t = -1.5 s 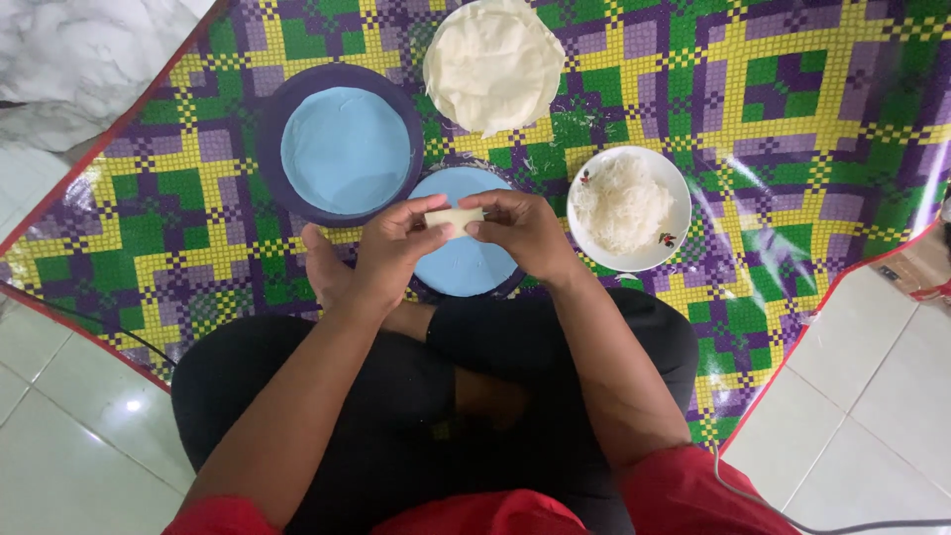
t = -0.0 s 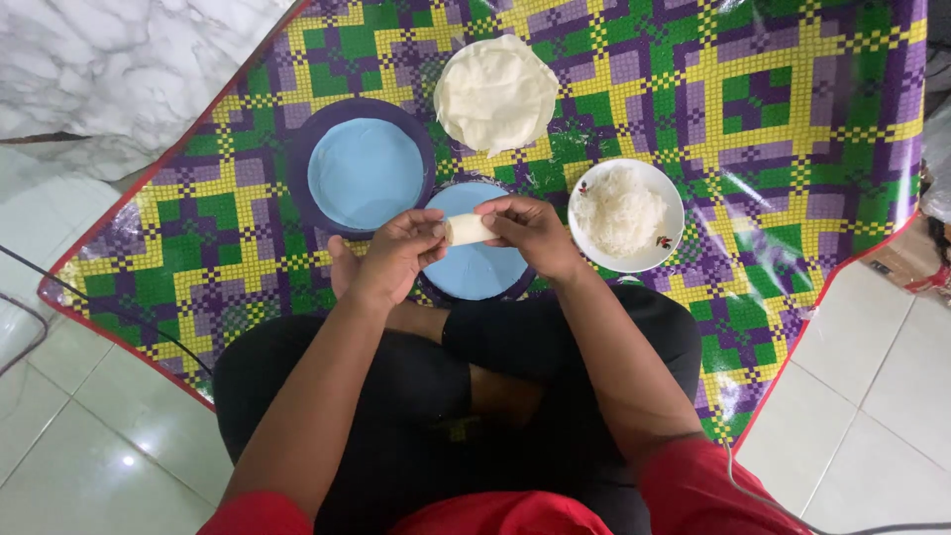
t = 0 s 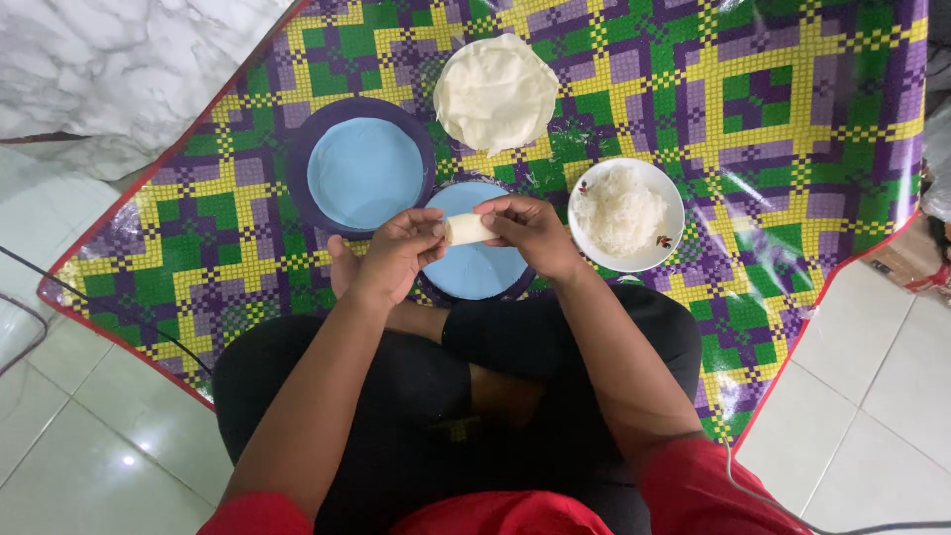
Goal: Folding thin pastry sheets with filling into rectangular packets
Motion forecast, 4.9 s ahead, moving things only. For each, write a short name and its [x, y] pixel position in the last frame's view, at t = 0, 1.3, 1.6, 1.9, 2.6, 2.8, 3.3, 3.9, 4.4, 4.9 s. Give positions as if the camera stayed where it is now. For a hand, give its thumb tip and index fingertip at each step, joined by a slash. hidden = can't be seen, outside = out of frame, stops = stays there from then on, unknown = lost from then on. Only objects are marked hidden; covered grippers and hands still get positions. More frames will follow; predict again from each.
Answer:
folded pastry packet: [470, 229] [465, 232] [462, 235] [462, 246] [424, 242] [402, 244] [354, 226] [372, 229] [434, 244] [449, 244]
left hand: [443, 230]/[440, 215] [436, 232]/[426, 200] [433, 236]/[426, 208] [438, 243]/[424, 210] [403, 246]/[395, 208] [382, 244]/[372, 207] [336, 230]/[333, 204] [360, 246]/[347, 210] [423, 256]/[412, 229] [436, 239]/[433, 229]
right hand: [484, 218]/[478, 210] [480, 224]/[475, 213] [479, 230]/[476, 218] [480, 240]/[480, 227] [443, 236]/[438, 220] [421, 239]/[415, 221] [361, 250]/[361, 205] [422, 225]/[428, 193] [463, 235]/[465, 219] [454, 246]/[455, 227]

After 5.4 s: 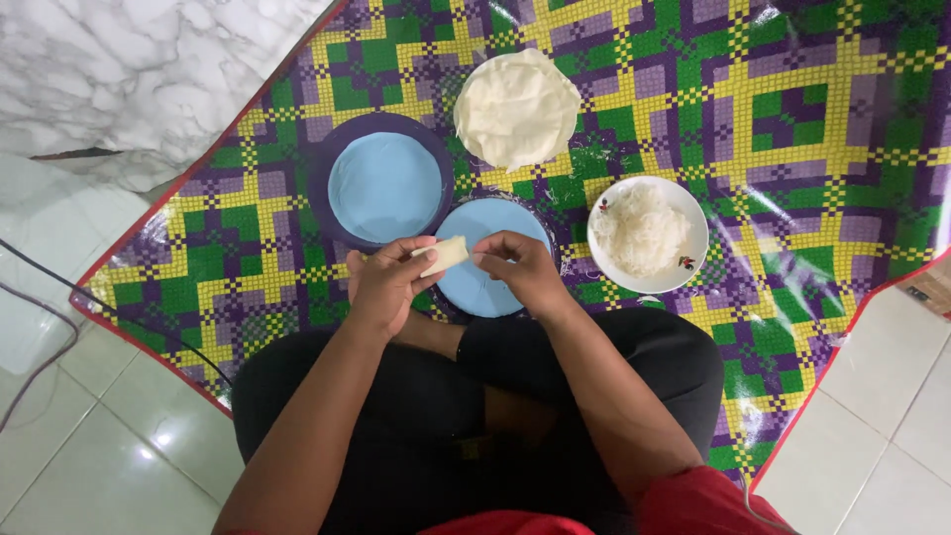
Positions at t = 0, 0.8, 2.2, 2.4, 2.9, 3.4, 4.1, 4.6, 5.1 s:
folded pastry packet: [443, 256] [451, 259] [452, 260] [451, 260] [451, 262] [453, 265] [463, 253] stops
left hand: [435, 253]/[430, 240] [447, 259]/[444, 244] [443, 257]/[442, 243] [443, 255]/[442, 242] [444, 256]/[447, 243] [450, 272]/[448, 247] [429, 254]/[428, 233] stops
right hand: [475, 260]/[476, 251] [470, 258]/[474, 264] [475, 254]/[471, 242] [476, 247]/[468, 236] [466, 255]/[456, 243] [460, 279]/[456, 251] [470, 267]/[470, 238] stops

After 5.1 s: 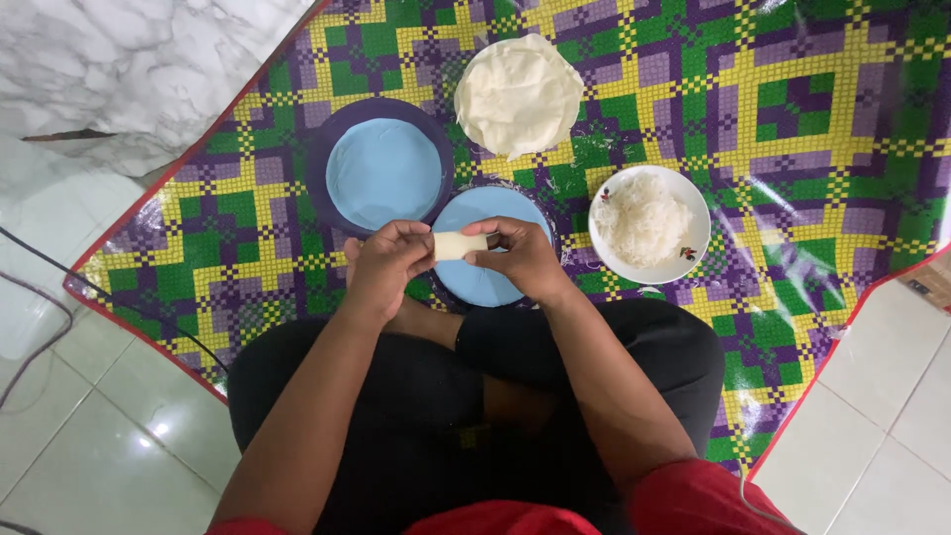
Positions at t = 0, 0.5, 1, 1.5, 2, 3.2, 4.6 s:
folded pastry packet: [459, 245] [457, 245] [460, 244] [459, 247] [443, 240] [390, 206] [388, 212]
left hand: [430, 242]/[426, 230] [425, 240]/[421, 228] [424, 234]/[431, 222] [446, 247]/[442, 230] [431, 240]/[425, 222] [385, 213]/[388, 199] [383, 225]/[378, 209]
right hand: [466, 260]/[467, 230] [463, 260]/[463, 231] [468, 256]/[468, 229] [466, 259]/[464, 230] [457, 247]/[459, 221] [402, 203]/[391, 192] [406, 211]/[401, 196]

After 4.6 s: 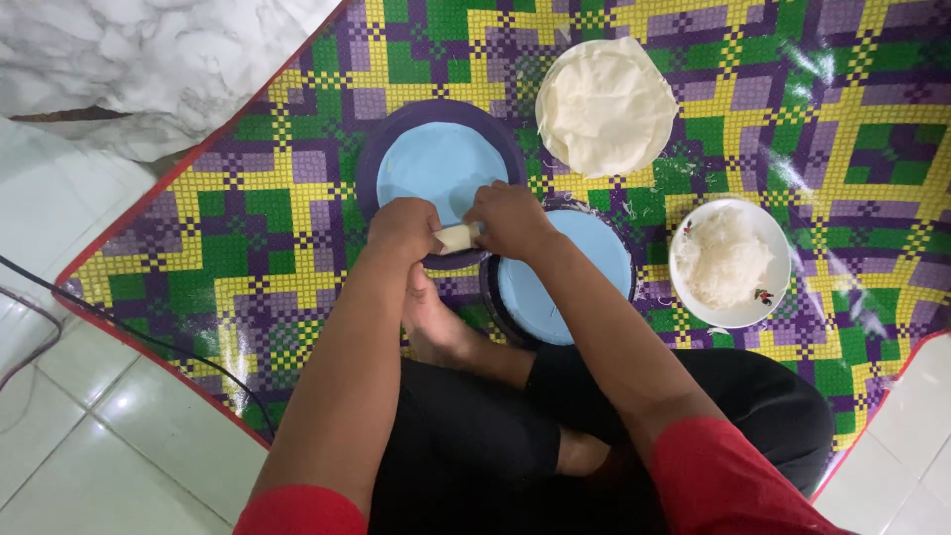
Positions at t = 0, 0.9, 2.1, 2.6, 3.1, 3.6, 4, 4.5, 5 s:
left hand: [444, 249]/[437, 229] [439, 246]/[430, 234] [497, 266]/[525, 223] [603, 327]/[599, 295] [661, 355]/[671, 307] [655, 353]/[665, 305] [650, 352]/[663, 308] stops
right hand: [475, 238]/[471, 220] [479, 230]/[472, 216] [618, 307]/[620, 329] [671, 298]/[647, 319] [651, 292]/[636, 328] [667, 291]/[650, 331] [661, 287]/[643, 325] [661, 292]/[641, 324] [663, 294]/[645, 331]

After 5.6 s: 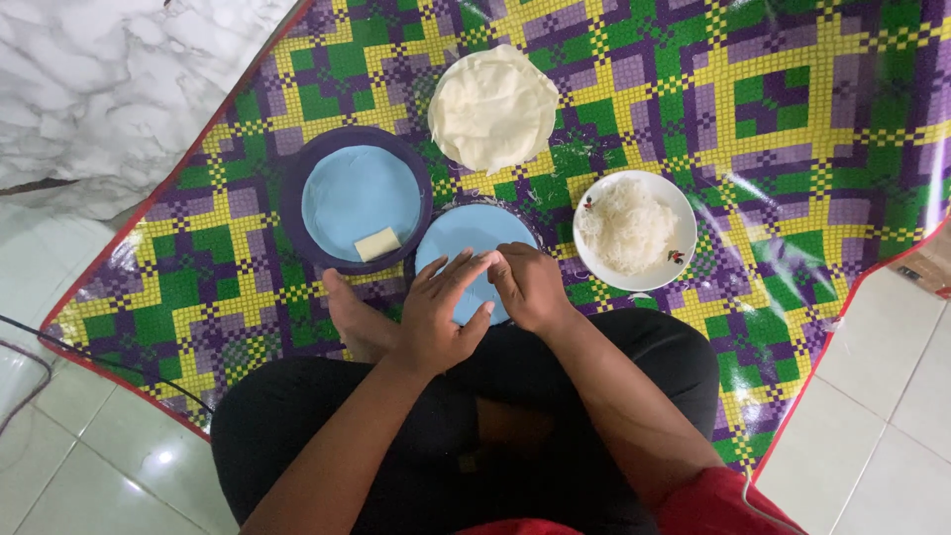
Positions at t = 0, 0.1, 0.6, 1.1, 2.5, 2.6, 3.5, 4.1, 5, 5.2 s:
white bowl of shredded filling: [635, 230] [635, 230] [635, 230] [635, 230] [635, 230] [635, 230] [635, 231] [631, 231] [610, 240] [610, 239]
left hand: [490, 302]/[493, 260] [490, 304]/[492, 264] [487, 298]/[493, 260] [473, 288]/[469, 251] [459, 285]/[427, 254] [459, 284]/[422, 257] [427, 268]/[395, 247] [433, 282]/[406, 258] [437, 285]/[413, 261] [436, 285]/[418, 258]
right hand: [496, 246]/[500, 288] [496, 245]/[500, 287] [493, 249]/[511, 283] [508, 285]/[512, 281] [591, 233]/[597, 209] [552, 245]/[559, 217] [575, 260]/[586, 244] [579, 255]/[578, 253] [551, 266]/[559, 259] [577, 243]/[582, 235]

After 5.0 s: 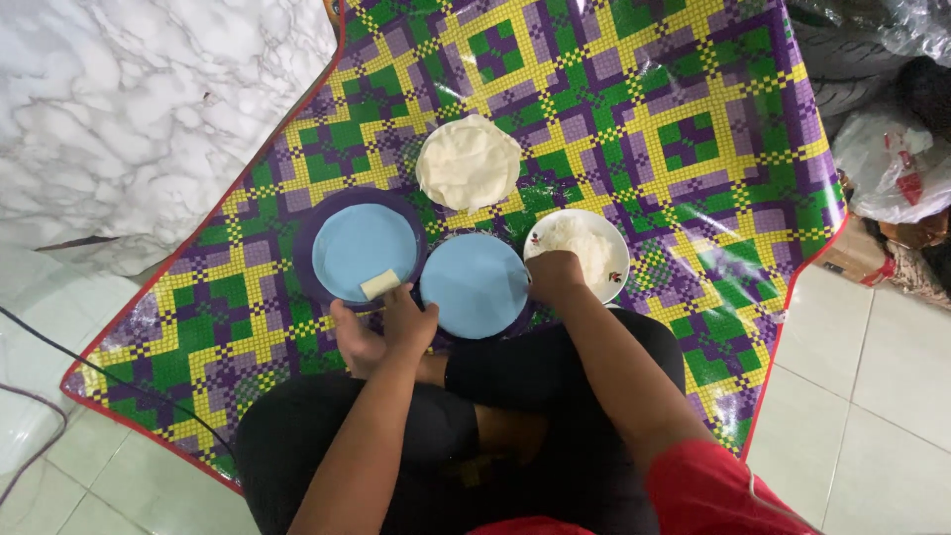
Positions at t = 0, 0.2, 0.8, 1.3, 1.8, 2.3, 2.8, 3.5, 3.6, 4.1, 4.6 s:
left hand: [431, 302]/[409, 285] [430, 299]/[414, 280] [522, 284]/[511, 261] [558, 227]/[538, 222] [575, 248]/[553, 227] [577, 269]/[556, 234] [575, 241]/[553, 217] [581, 256]/[545, 226] [581, 253]/[546, 229] [592, 259]/[559, 231] [594, 273]/[564, 243]
right hand: [528, 281]/[535, 276] [547, 258]/[551, 253] [535, 241]/[529, 231] [580, 193]/[575, 202] [595, 184]/[573, 198] [564, 195]/[554, 210] [579, 199]/[577, 196] [597, 214]/[601, 214] [597, 210]/[602, 213] [604, 204]/[603, 206] [602, 209]/[600, 213]

